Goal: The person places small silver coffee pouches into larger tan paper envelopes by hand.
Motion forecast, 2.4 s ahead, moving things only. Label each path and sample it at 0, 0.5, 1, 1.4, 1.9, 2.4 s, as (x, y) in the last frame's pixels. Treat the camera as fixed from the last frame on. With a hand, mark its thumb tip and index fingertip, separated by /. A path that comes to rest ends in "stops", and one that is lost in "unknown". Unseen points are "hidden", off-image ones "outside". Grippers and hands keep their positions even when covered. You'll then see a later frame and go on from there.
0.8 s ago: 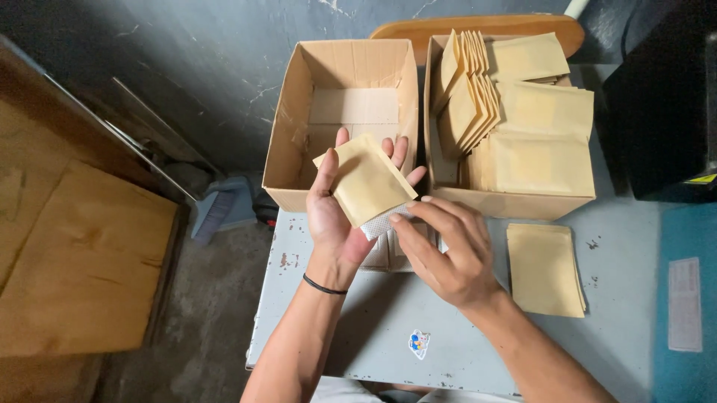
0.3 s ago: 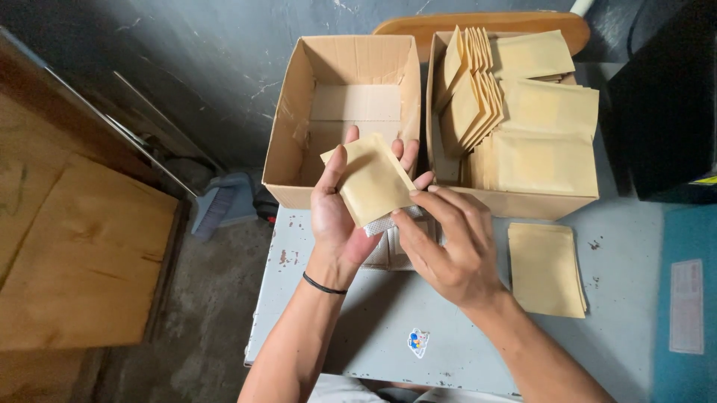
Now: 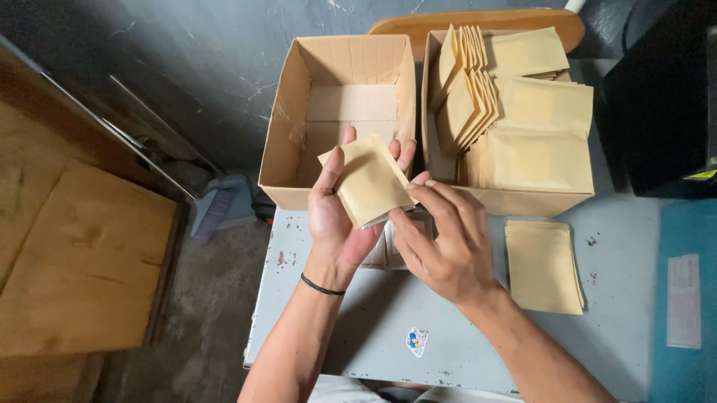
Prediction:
tan paper envelope: (367, 179) (374, 182) (410, 178) (443, 153) (443, 151) (431, 158)
left hand: (341, 150)/(354, 126) (351, 153)/(359, 127) (404, 172)/(416, 171) (430, 191)/(424, 202) (430, 189)/(426, 206) (437, 195)/(436, 204)
right hand: (404, 213)/(392, 207) (410, 207)/(402, 211) (427, 207)/(428, 230) (450, 187)/(449, 215) (448, 186)/(451, 215) (454, 187)/(456, 212)

